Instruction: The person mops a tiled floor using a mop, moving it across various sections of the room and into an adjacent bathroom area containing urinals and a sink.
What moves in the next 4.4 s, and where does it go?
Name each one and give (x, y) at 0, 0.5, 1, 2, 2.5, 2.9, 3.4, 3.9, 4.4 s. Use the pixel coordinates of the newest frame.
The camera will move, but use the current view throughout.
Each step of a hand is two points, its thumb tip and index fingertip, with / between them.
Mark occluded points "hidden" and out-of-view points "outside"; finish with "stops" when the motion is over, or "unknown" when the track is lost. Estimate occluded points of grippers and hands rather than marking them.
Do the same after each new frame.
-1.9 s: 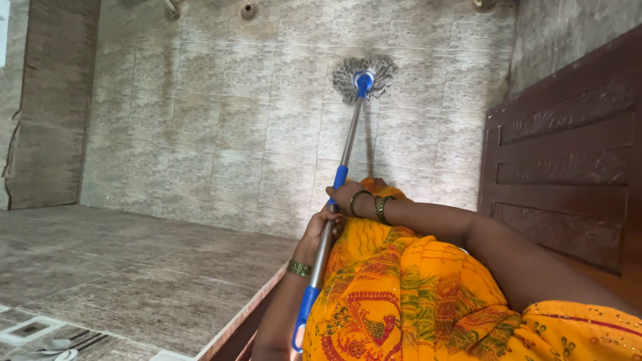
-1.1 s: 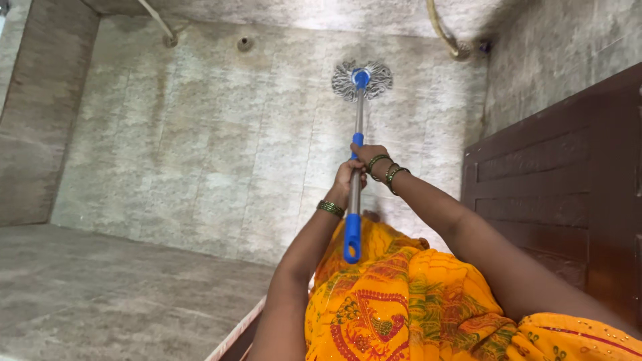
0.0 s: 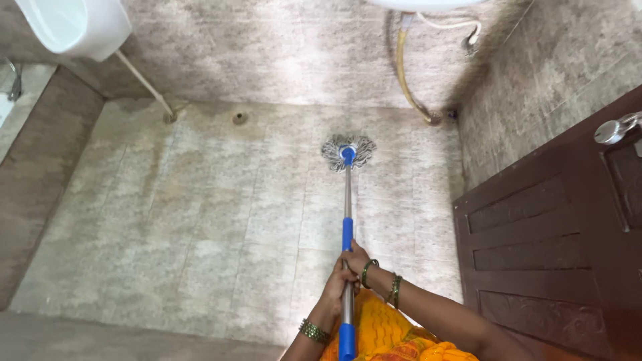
string mop with blue and steel handle: (348, 220) (357, 185) (362, 141) (419, 188) (413, 164) (410, 147) (440, 204) (456, 192) (460, 165)
left hand: (354, 275)/(349, 249) (369, 231)/(362, 211) (377, 179)/(372, 163) (451, 243)/(432, 220) (440, 212)/(430, 199) (429, 193)/(419, 178) (470, 275)/(463, 273) (471, 253)/(453, 230) (470, 221)/(451, 194)
right hand: (345, 252)/(345, 238) (357, 214)/(353, 210) (361, 162)/(361, 159) (424, 217)/(421, 204) (414, 188)/(414, 177) (407, 171)/(408, 165) (440, 237)/(440, 227) (449, 214)/(448, 206) (449, 186)/(449, 182)

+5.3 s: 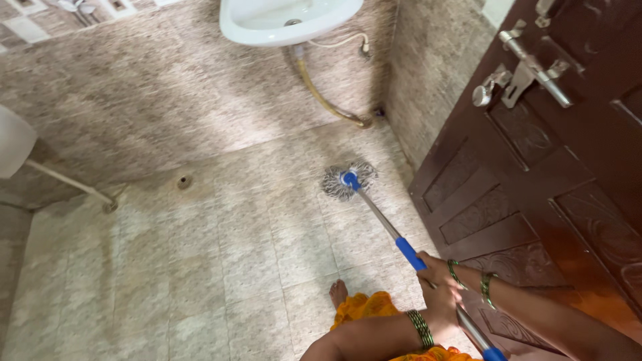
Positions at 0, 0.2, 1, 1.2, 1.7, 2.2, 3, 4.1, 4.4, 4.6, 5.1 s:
string mop with blue and steel handle: (400, 240) (379, 219) (340, 188) (334, 199) (323, 228) (311, 202) (304, 207) (280, 216) (267, 207) (271, 214) (295, 227)
left hand: (453, 288)/(455, 284) (422, 260)/(414, 250) (357, 221)/(345, 215) (353, 229)/(343, 225) (350, 256)/(340, 247) (340, 226)/(328, 217) (332, 230)/(318, 223) (312, 228)/(302, 222) (298, 219)/(286, 211) (304, 229)/(290, 220) (330, 244)/(317, 235)
right hand: (417, 276)/(414, 260) (386, 248)/(385, 231) (336, 214)/(340, 211) (333, 226)/(340, 214) (330, 256)/(331, 243) (316, 225)/(316, 213) (311, 230)/(312, 219) (293, 233)/(287, 219) (279, 224)/(275, 214) (280, 230)/(277, 223) (303, 244)/(299, 238)

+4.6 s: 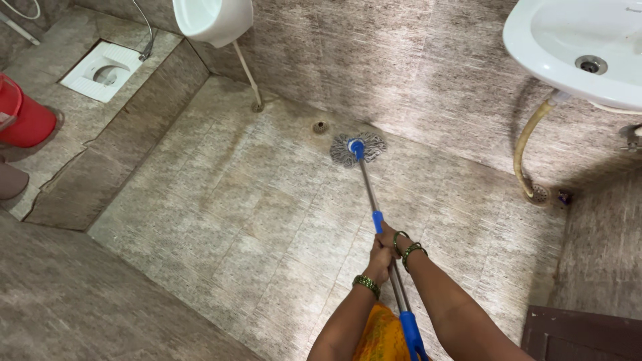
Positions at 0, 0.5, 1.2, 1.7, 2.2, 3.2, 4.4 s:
string mop with blue and steel handle: (377, 214) (389, 245) (412, 277) (417, 252) (416, 253) (422, 321) (410, 246)
left hand: (396, 252)/(389, 233) (410, 291)/(403, 269) (426, 294)/(427, 302) (451, 271)/(438, 268) (444, 271)/(433, 266) (445, 343)/(440, 337) (426, 256)/(425, 259)
right hand: (374, 233)/(375, 224) (384, 266)/(385, 256) (406, 297)/(407, 287) (414, 273)/(418, 275) (415, 291)/(422, 295) (421, 350)/(423, 355) (401, 264)/(406, 272)

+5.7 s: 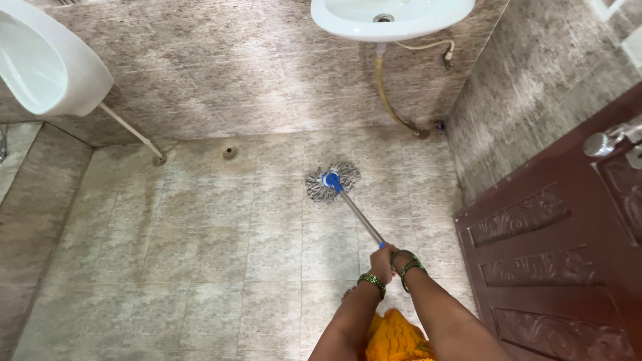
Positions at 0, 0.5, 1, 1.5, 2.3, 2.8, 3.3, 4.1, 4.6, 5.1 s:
string mop with blue and steel handle: (381, 243) (359, 210) (371, 224) (419, 280) (429, 254) (409, 218) (431, 246) (486, 316) (467, 262) (456, 246)
left hand: (396, 247)/(395, 251) (370, 214)/(370, 218) (384, 230)/(384, 231) (436, 288)/(439, 291) (446, 263)/(447, 265) (424, 224)/(423, 227) (448, 254)/(445, 256) (503, 329)/(508, 335) (484, 272)/(486, 276) (471, 256)/(472, 261)
right hand: (382, 260)/(388, 266) (357, 220)/(362, 231) (370, 227)/(372, 246) (416, 291)/(420, 305) (421, 265)/(425, 277) (402, 235)/(407, 246) (426, 264)/(430, 274) (480, 333)/(484, 336) (458, 282)/(463, 275) (449, 265)/(451, 275)

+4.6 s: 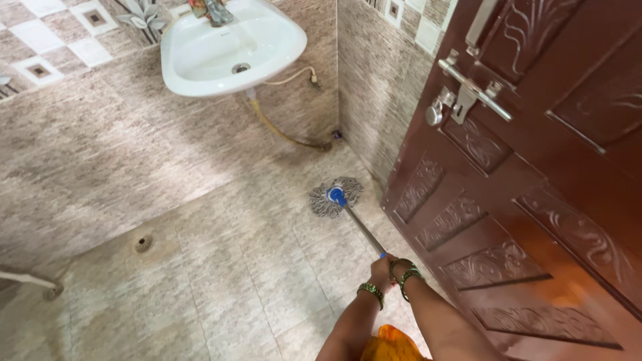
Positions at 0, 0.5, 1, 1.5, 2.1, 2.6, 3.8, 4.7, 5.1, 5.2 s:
string mop with blue and steel handle: (381, 253) (368, 244) (398, 279) (427, 305) (407, 277) (387, 251) (423, 336) (386, 307) (376, 304) (378, 307)
left hand: (394, 255)/(396, 258) (380, 247)/(382, 251) (414, 283)/(413, 289) (447, 312)/(448, 316) (423, 283)/(427, 287) (401, 255)/(402, 257) (431, 336)/(445, 345) (398, 309)/(403, 312) (385, 306)/(387, 307) (388, 310)/(390, 312)
right hand: (384, 273)/(386, 264) (371, 262)/(377, 270) (400, 285)/(404, 297) (431, 305)/(432, 322) (406, 277)/(413, 297) (384, 252)/(393, 274) (429, 337)/(441, 360) (387, 308)/(399, 331) (376, 303)/(389, 329) (379, 310)/(392, 335)

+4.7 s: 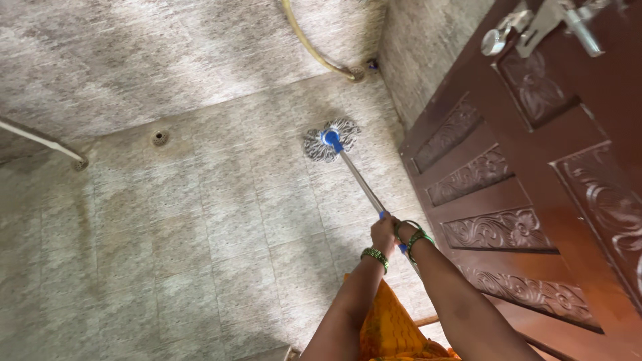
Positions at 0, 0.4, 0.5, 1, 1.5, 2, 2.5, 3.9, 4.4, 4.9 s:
string mop with blue and steel handle: (382, 213) (373, 208) (375, 211) (394, 241) (447, 298) (471, 337) (447, 299) (413, 332) outside outside
left hand: (393, 216)/(397, 219) (381, 211)/(383, 213) (383, 215)/(385, 217) (402, 244)/(407, 250) (463, 303)/(470, 305) (492, 347)/(495, 349) (474, 315)/(469, 314) (418, 335)/(426, 343) outside outside
right hand: (383, 213)/(389, 234) (374, 207)/(380, 231) (375, 213)/(381, 237) (395, 250)/(399, 266) (455, 303)/(459, 316) (484, 358)/(491, 355) (446, 312)/(453, 308) (413, 342)/(421, 353) outside outside

